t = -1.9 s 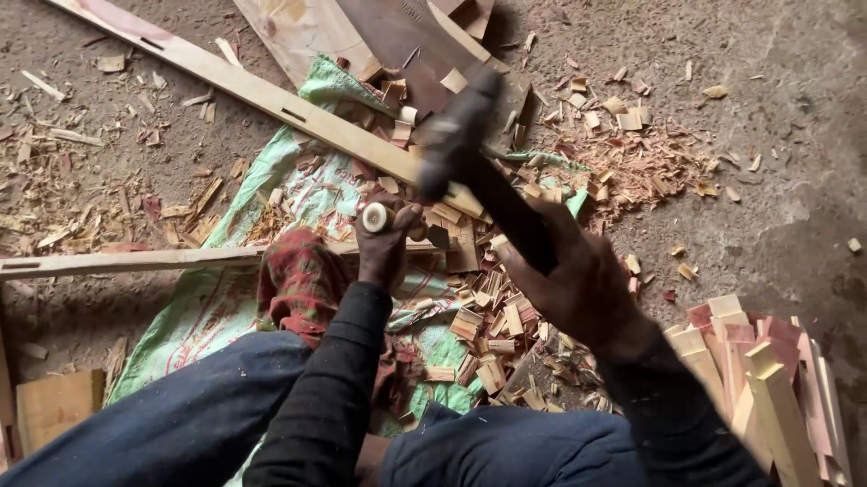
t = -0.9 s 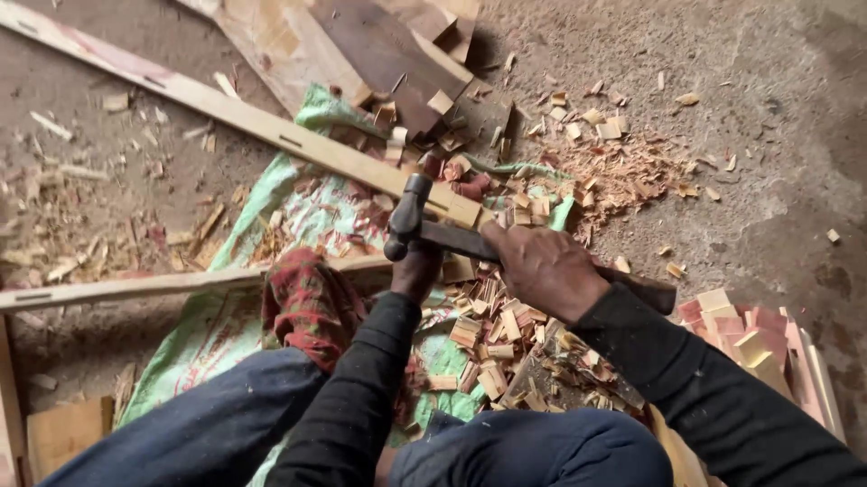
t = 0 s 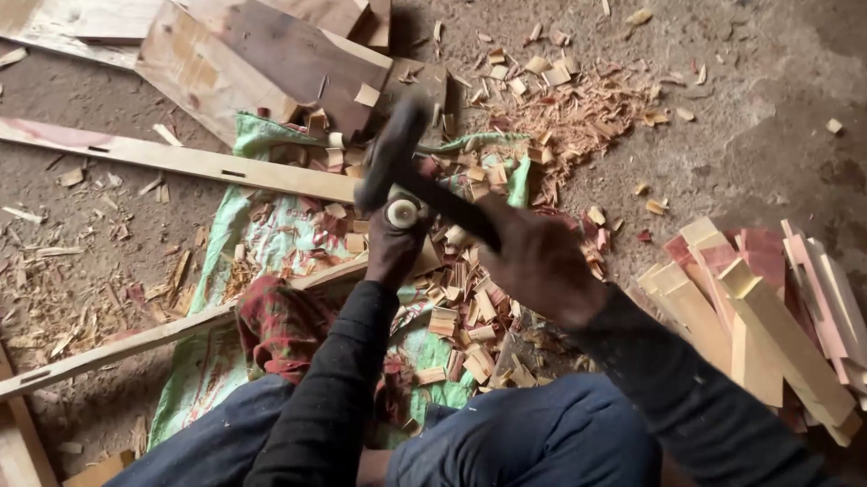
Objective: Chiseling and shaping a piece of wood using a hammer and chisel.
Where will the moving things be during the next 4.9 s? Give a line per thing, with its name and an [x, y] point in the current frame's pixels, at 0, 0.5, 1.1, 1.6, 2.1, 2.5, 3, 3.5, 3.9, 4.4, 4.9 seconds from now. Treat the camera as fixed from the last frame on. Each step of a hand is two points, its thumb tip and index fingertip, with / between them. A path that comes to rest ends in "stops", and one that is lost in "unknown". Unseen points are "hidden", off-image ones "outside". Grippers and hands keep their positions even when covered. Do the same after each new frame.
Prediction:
dark ball-peen hammer: [440, 200] [490, 188] [498, 194] [485, 207] [492, 259] [549, 265] [516, 265] [471, 265] stops
wooden-handled chisel: [401, 221] [394, 204] [393, 221] [413, 216] [351, 233] [445, 274] [443, 314] [481, 276] [456, 254] [452, 264] [461, 249]
long pale slotted wooden rail: [190, 325] [190, 325] [190, 325] [190, 325] [190, 325] [190, 325] [190, 325] [141, 394] [157, 373] [143, 360] [179, 349]
left hand: [431, 210]/[422, 208] [428, 199]/[420, 196] [427, 212]/[417, 209] [443, 208]/[435, 175] [389, 218]/[378, 220] [477, 280]/[463, 261] [484, 334]/[493, 306] [310, 323]/[291, 312] [300, 352]/[289, 342] [219, 315]/[230, 322] [240, 307]/[247, 312]
right hand: [485, 234]/[485, 219] [482, 245]/[489, 228] [483, 244]/[493, 223] [484, 253]/[488, 229] [471, 272]/[477, 250] [528, 261]/[541, 227] [485, 294]/[495, 280] [457, 276]/[461, 264] [442, 268]/[444, 251] [434, 258]/[440, 254] [440, 244]/[445, 227]

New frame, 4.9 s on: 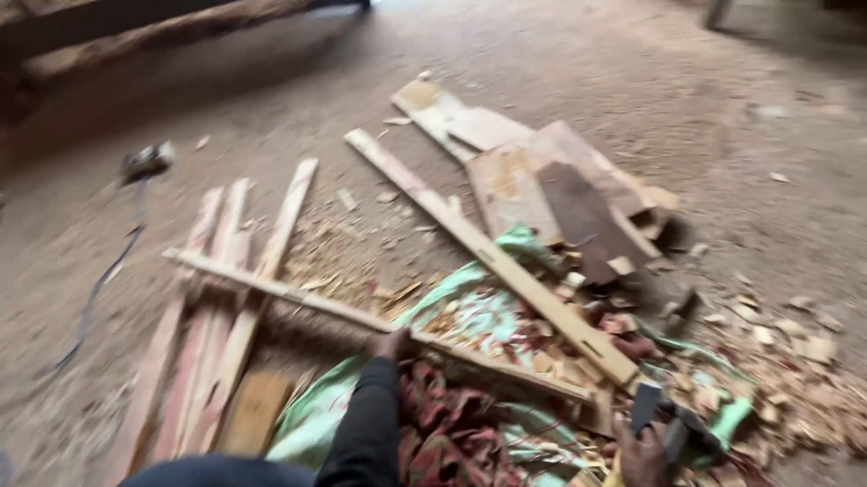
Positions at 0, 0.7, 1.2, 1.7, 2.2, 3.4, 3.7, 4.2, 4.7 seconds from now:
wooden-handled chisel: [634, 436] [701, 448] [703, 436] [695, 423] [641, 423] [631, 443] [628, 454] [666, 451] [606, 473]
long pale slotted wooden rail: [368, 322] [504, 248] [512, 216] stops
long pinkish slotted wooden rail: [252, 308] [252, 308] [252, 308] [276, 285] [290, 253] [392, 313] [390, 319] [375, 306] [375, 306]
red patterned cloth: [447, 430] [447, 430] [447, 430] [447, 430] [447, 430] [447, 430] [447, 430] [456, 435] [450, 410]
left hand: [411, 326]/[408, 333] [477, 239]/[457, 233] [339, 337]/[322, 330] [263, 352]/[241, 346] [300, 305]/[284, 320] [393, 305]/[396, 316] [400, 309]/[395, 333] [476, 398]/[466, 377] [488, 426]/[489, 413]
right hand: [618, 416]/[628, 404] [708, 420]/[703, 409] [671, 446]/[676, 433] [669, 422]/[687, 409] [616, 424]/[627, 408] [626, 414]/[627, 415] [621, 423]/[627, 416] [657, 430]/[666, 406] [584, 449]/[596, 447]

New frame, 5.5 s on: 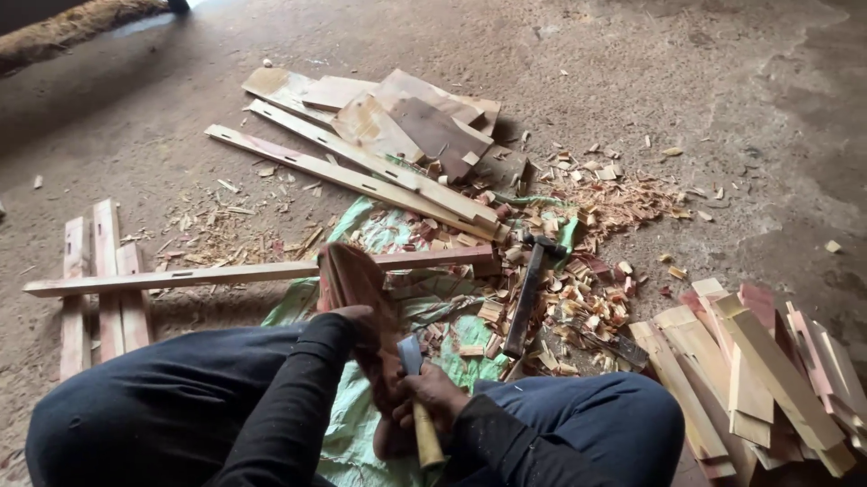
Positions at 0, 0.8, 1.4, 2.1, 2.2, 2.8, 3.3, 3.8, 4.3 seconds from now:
dark ball-peen hammer: [527, 295] [527, 295] [531, 317] [536, 323] [536, 322] [555, 271] [517, 236] [516, 263] [545, 275]
wooden-handled chisel: [420, 399] [514, 306] [470, 222] [472, 226] [468, 229] [474, 232] [480, 248] [481, 262] [464, 225]
left hand: [386, 346]/[385, 344] [501, 338]/[524, 292] [489, 228]/[487, 211] [490, 228]/[487, 219] [494, 229]/[487, 227] [499, 230]/[496, 233] [503, 251]/[500, 234] [501, 265]/[495, 243] [491, 221]/[486, 224]
right hand: [399, 382]/[404, 368] [544, 270]/[511, 273] [515, 322]/[544, 298] [522, 326]/[548, 312] [523, 326]/[549, 312] [536, 284]/[549, 275] [532, 273]/[538, 260] [533, 287]/[538, 263] [520, 293]/[536, 294]

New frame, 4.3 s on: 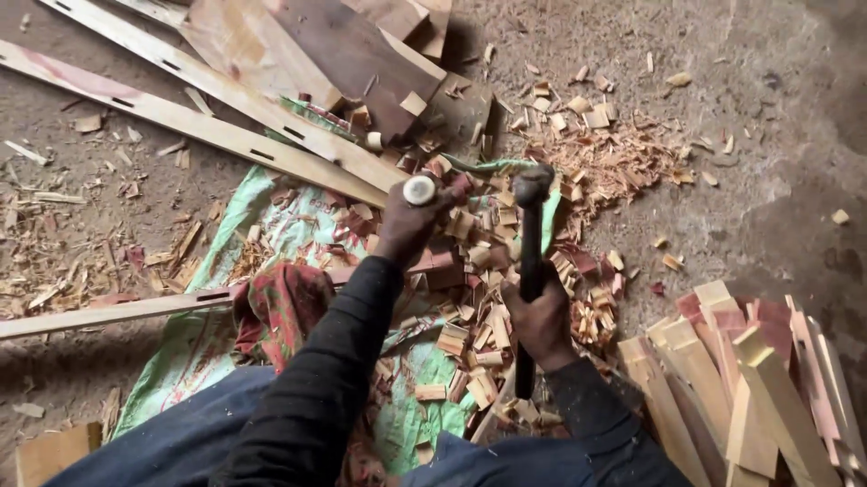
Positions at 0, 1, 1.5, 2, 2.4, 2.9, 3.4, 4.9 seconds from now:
dark ball-peen hammer: [531, 257] [491, 255] [502, 247] [527, 276] [526, 275] [534, 257] [484, 250] [537, 273]
wooden-handled chisel: [419, 199] [437, 235] [438, 212] [420, 201] [419, 202] [424, 205] [434, 236] [433, 186]
left hand: [457, 191]/[450, 195] [467, 224]/[468, 206] [472, 221]/[466, 194] [461, 186]/[453, 194] [454, 187]/[446, 199] [458, 200]/[453, 206] [466, 224]/[455, 194] [462, 191]/[444, 171]
right hand: [500, 281]/[520, 281] [525, 291]/[527, 273] [511, 295]/[522, 265] [503, 304]/[513, 295] [503, 303]/[514, 294] [511, 295]/[520, 287] [532, 289]/[530, 270] [508, 296]/[523, 288]

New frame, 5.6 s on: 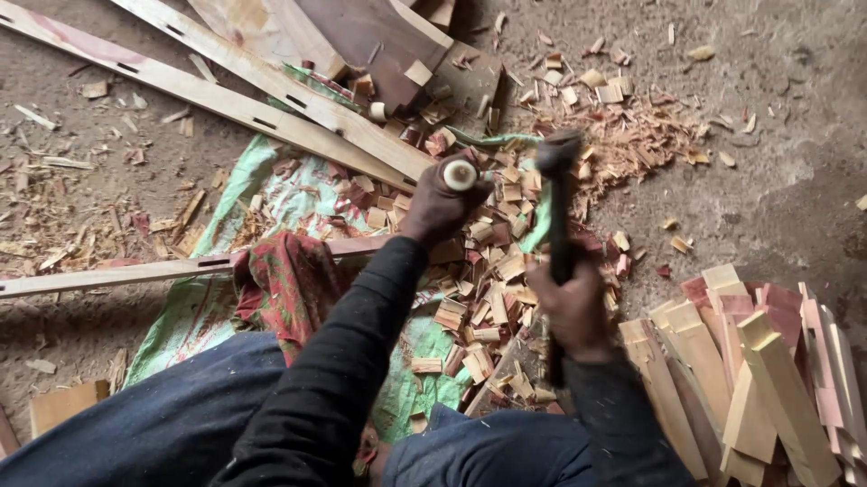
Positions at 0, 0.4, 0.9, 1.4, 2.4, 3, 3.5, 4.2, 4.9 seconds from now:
dark ball-peen hammer: [559, 241] [508, 233] [550, 238] [544, 246] [561, 215] [505, 239] [531, 241] [538, 244] [537, 243]
wooden-handled chisel: [457, 183] [455, 210] [437, 162] [435, 163] [460, 200] [446, 218] [443, 186] [435, 154] [430, 152]
left hand: [492, 186]/[480, 186] [478, 217]/[445, 185] [482, 153]/[474, 161] [479, 153]/[472, 157] [495, 203]/[489, 187] [478, 215]/[478, 193] [484, 192]/[479, 182] [476, 149]/[469, 159] [468, 153]/[461, 156]
right hand: [530, 267]/[545, 261] [538, 274]/[539, 255] [525, 269]/[536, 266] [520, 272]/[530, 267] [552, 259]/[569, 245] [523, 278]/[532, 253] [520, 270]/[532, 253] [524, 272]/[534, 266] [523, 273]/[536, 267]

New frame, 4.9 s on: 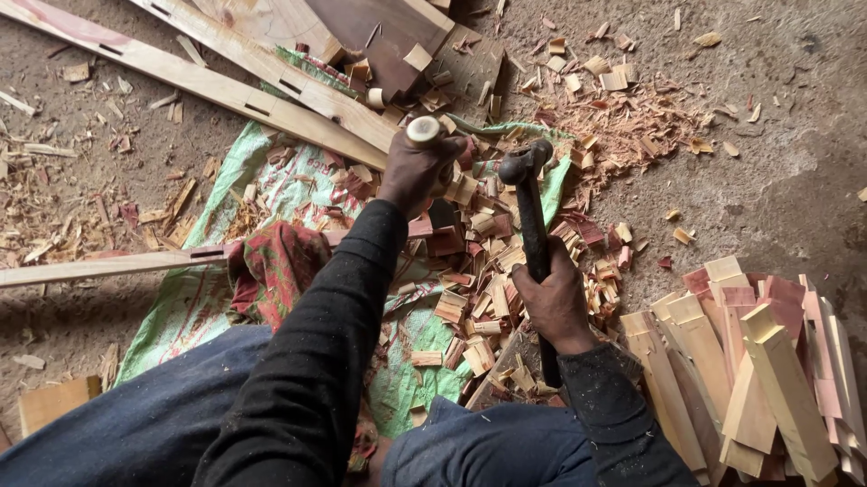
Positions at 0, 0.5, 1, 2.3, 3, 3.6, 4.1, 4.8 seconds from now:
dark ball-peen hammer: [534, 237] [552, 212] [505, 228] [542, 245] stops
wooden-handled chisel: [424, 143] [456, 173] [443, 196] [351, 213] [355, 214] [356, 216] [418, 143] [436, 164]
long pinkish slotted wooden rail: [176, 258] [176, 258] [176, 258] [168, 266] [169, 238] [167, 273] [177, 277] [177, 277]
left hand: [463, 144]/[456, 147] [490, 176]/[483, 168] [480, 194]/[469, 174] [394, 224]/[388, 225] [398, 216]/[389, 223] [405, 229]/[391, 231] [464, 130]/[450, 144] [472, 157]/[469, 161]
right hand: [519, 267]/[532, 261] [542, 253]/[557, 239] [527, 269]/[537, 230] [517, 256]/[529, 244] [515, 261]/[525, 245] [513, 261]/[522, 246] [514, 266]/[526, 249] [509, 268]/[524, 255]

